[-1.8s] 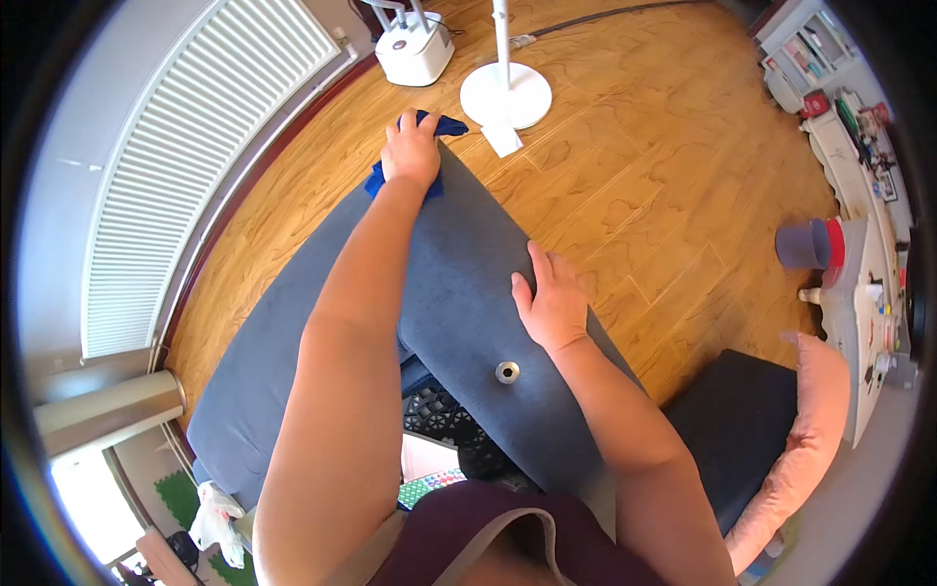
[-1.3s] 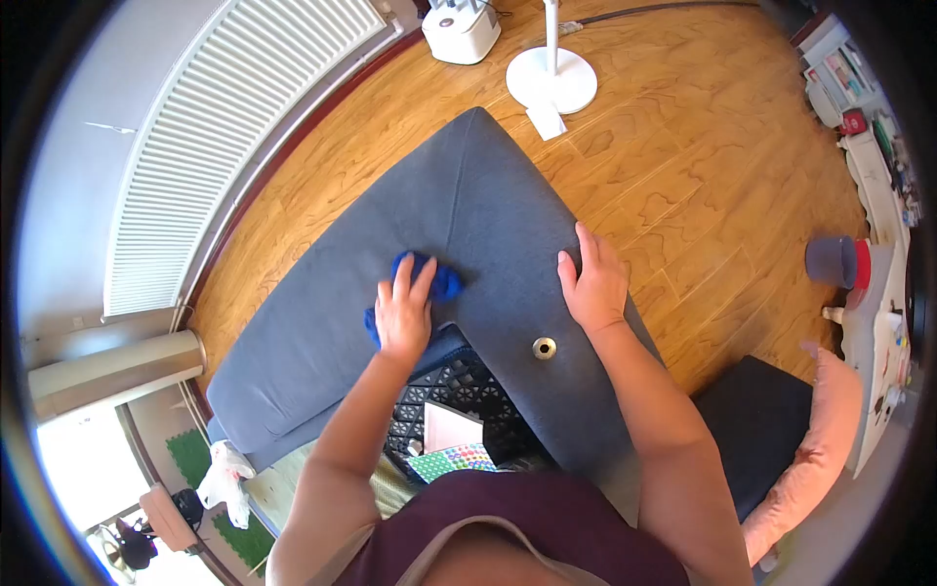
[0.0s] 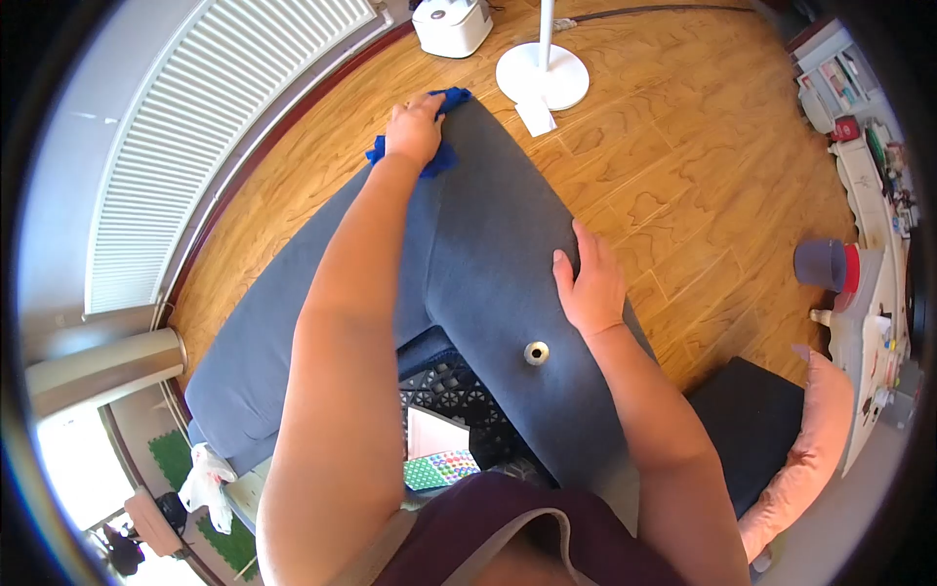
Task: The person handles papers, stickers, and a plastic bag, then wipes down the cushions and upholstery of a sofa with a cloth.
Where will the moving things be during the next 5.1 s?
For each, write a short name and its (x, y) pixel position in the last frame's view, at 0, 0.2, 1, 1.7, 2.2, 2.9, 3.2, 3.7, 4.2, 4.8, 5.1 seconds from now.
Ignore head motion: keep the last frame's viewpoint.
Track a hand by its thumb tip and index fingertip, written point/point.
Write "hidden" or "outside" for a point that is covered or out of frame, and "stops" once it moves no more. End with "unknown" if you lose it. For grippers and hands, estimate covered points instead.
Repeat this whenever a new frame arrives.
blue cleaning cloth: (419, 135) (390, 227) (370, 180) (404, 164) (352, 326) (418, 275) (440, 175) (429, 294) (456, 129) (452, 145) (442, 165)
left hand: (437, 118)/(440, 97) (397, 236)/(410, 206) (374, 170)/(365, 156) (406, 170)/(410, 143) (366, 352)/(355, 323) (428, 284)/(443, 246) (456, 178)/(468, 143) (432, 305)/(448, 267) (472, 124)/(482, 100) (473, 140)/(481, 111) (452, 173)/(462, 141)

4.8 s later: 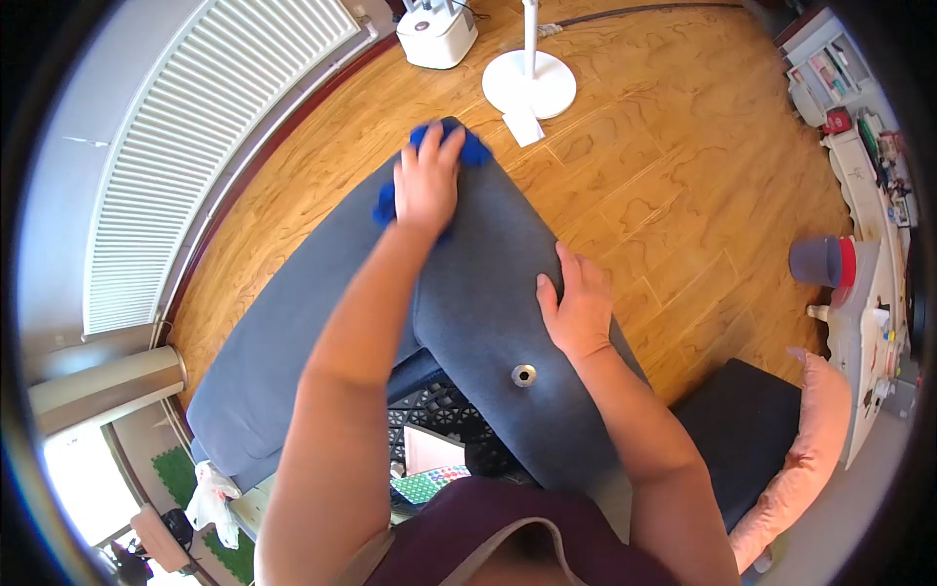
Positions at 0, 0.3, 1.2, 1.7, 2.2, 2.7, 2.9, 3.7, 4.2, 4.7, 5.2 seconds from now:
blue cleaning cloth: (432, 171) (422, 193) (461, 343) (480, 190) (444, 177) (405, 442) (345, 492) (532, 472) (493, 425) (532, 457) (402, 260)
left hand: (452, 166)/(460, 136) (432, 201)/(441, 169) (455, 341)/(479, 314) (500, 195)/(518, 180) (453, 182)/(474, 151) (388, 434)/(403, 397) (316, 485)/(338, 449) (357, 437)/(351, 424) (279, 347)/(263, 332) stops
right hand: (543, 280)/(561, 245) (543, 281)/(562, 248) (545, 279)/(561, 250) (557, 275)/(587, 239) (571, 274)/(608, 239) (562, 268)/(591, 240) (553, 273)/(577, 246) (544, 491)/(528, 481) (487, 432)/(463, 421) (543, 476)/(516, 462) (405, 278)/(385, 261)

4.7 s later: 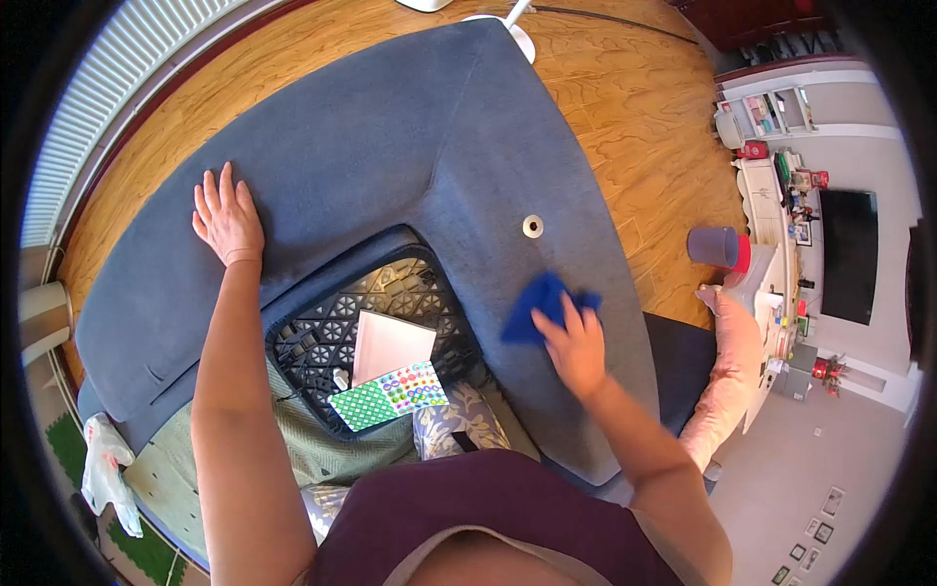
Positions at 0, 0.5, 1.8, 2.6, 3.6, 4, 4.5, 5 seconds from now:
blue cleaning cloth: (545, 309) (458, 90) (618, 292) (620, 326) (568, 221) (497, 97) (602, 227) (514, 52)
left hand: (239, 183)/(224, 163) (238, 182)/(224, 161) (325, 124)/(315, 99) stops
right hand: (550, 336)/(533, 313) (453, 107)/(438, 87) (615, 310)/(609, 283) (622, 339)/(609, 319) (563, 237)/(543, 213) (504, 123)/(485, 103) (606, 249)/(602, 214) (523, 73)/(514, 51)

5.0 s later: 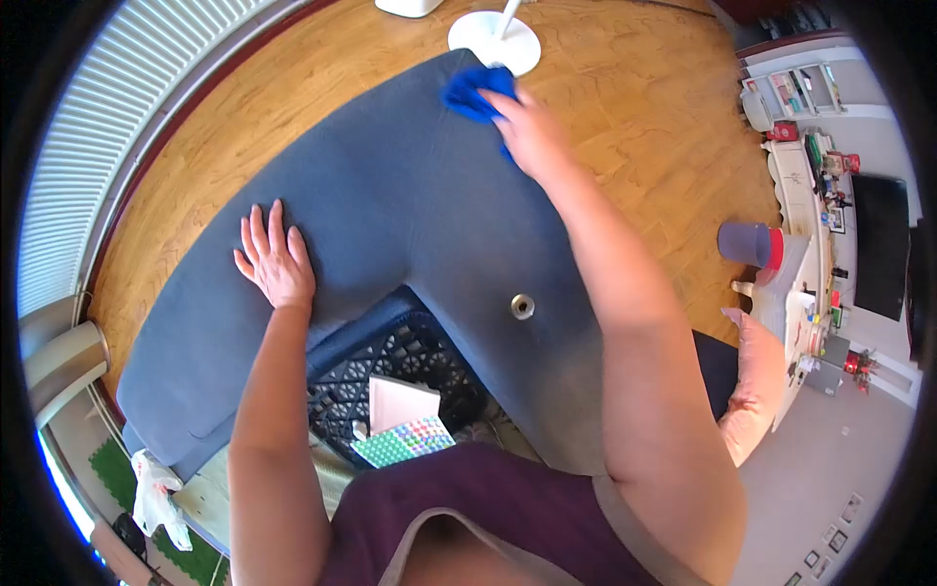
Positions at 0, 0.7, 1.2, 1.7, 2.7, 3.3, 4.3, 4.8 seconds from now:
blue cleaning cloth: (486, 100) (448, 72) (450, 284) (511, 196) (470, 181) (662, 443) (663, 458) (562, 351)
left hand: (291, 229)/(275, 202) (292, 231)/(275, 203) (291, 229)/(274, 203) (296, 227)/(278, 202) (301, 223)/(284, 200) (470, 272)/(459, 247) (485, 272)/(484, 247) (503, 285)/(494, 255)
right hand: (500, 125)/(486, 99) (449, 90)/(433, 63) (450, 294)/(426, 274) (527, 230)/(507, 196) (458, 198)/(448, 176) (650, 451)/(663, 436) (655, 468)/(668, 455) (543, 365)/(534, 351)

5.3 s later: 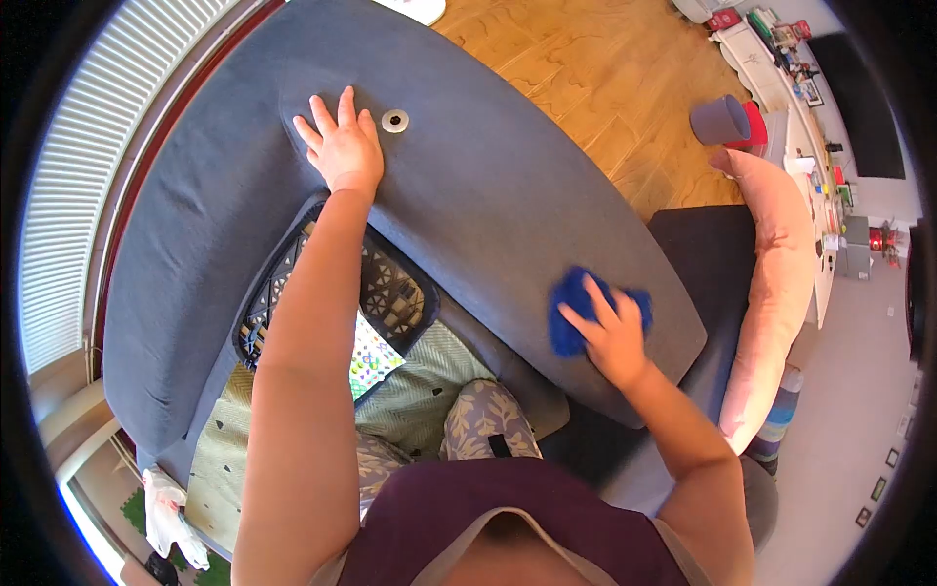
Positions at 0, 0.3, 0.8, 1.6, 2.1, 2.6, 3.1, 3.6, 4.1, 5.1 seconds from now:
blue cleaning cloth: (593, 311) (422, 92) (610, 273) (553, 270) (411, 124) (377, 81) (375, 41) (529, 146) (422, 46) (496, 156)
right hand: (590, 328)/(562, 306) (403, 104)/(383, 91) (613, 294)/(588, 260) (554, 297)/(520, 285) (417, 148)/(386, 133) (367, 97)/(342, 83) (365, 47)/(349, 32) (541, 169)/(510, 125) (443, 63)/(414, 45) (497, 170)/(464, 150)

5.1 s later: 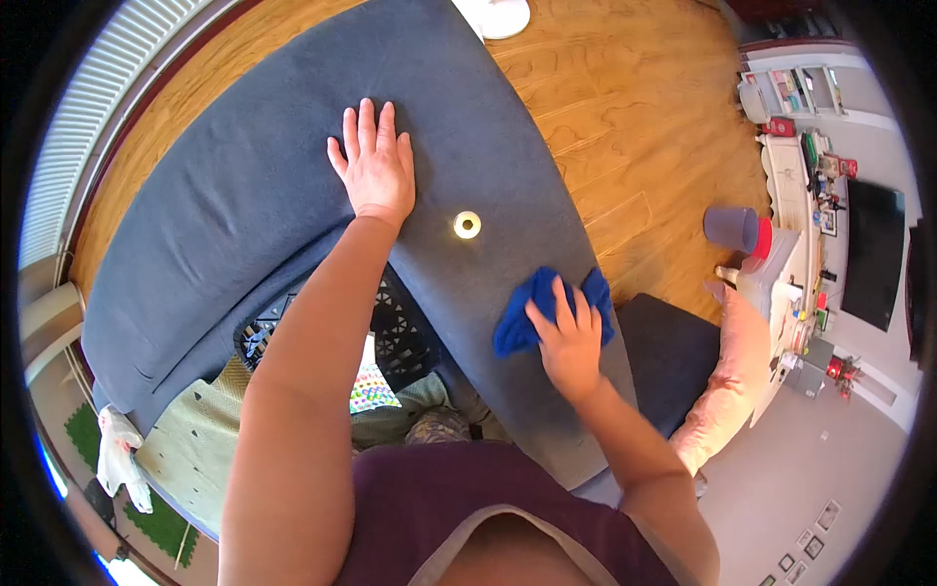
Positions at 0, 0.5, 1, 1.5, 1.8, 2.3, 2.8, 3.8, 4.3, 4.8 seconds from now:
blue cleaning cloth: (549, 309) (450, 86) (556, 439) (382, 99) (460, 287) (345, 90) (541, 426) (589, 442) (573, 295) (601, 412)
left hand: (403, 137)/(389, 107) (402, 134)/(385, 105) (294, 172)/(285, 144) unknown
right hand: (544, 319)/(526, 293) (444, 106)/(428, 75) (550, 454)/(540, 434) (366, 120)/(353, 89) (456, 317)/(429, 290) (323, 114)/(315, 84) (523, 440)/(523, 421) (567, 448)/(577, 431) (537, 312)/(547, 287) (589, 421)/(606, 407)

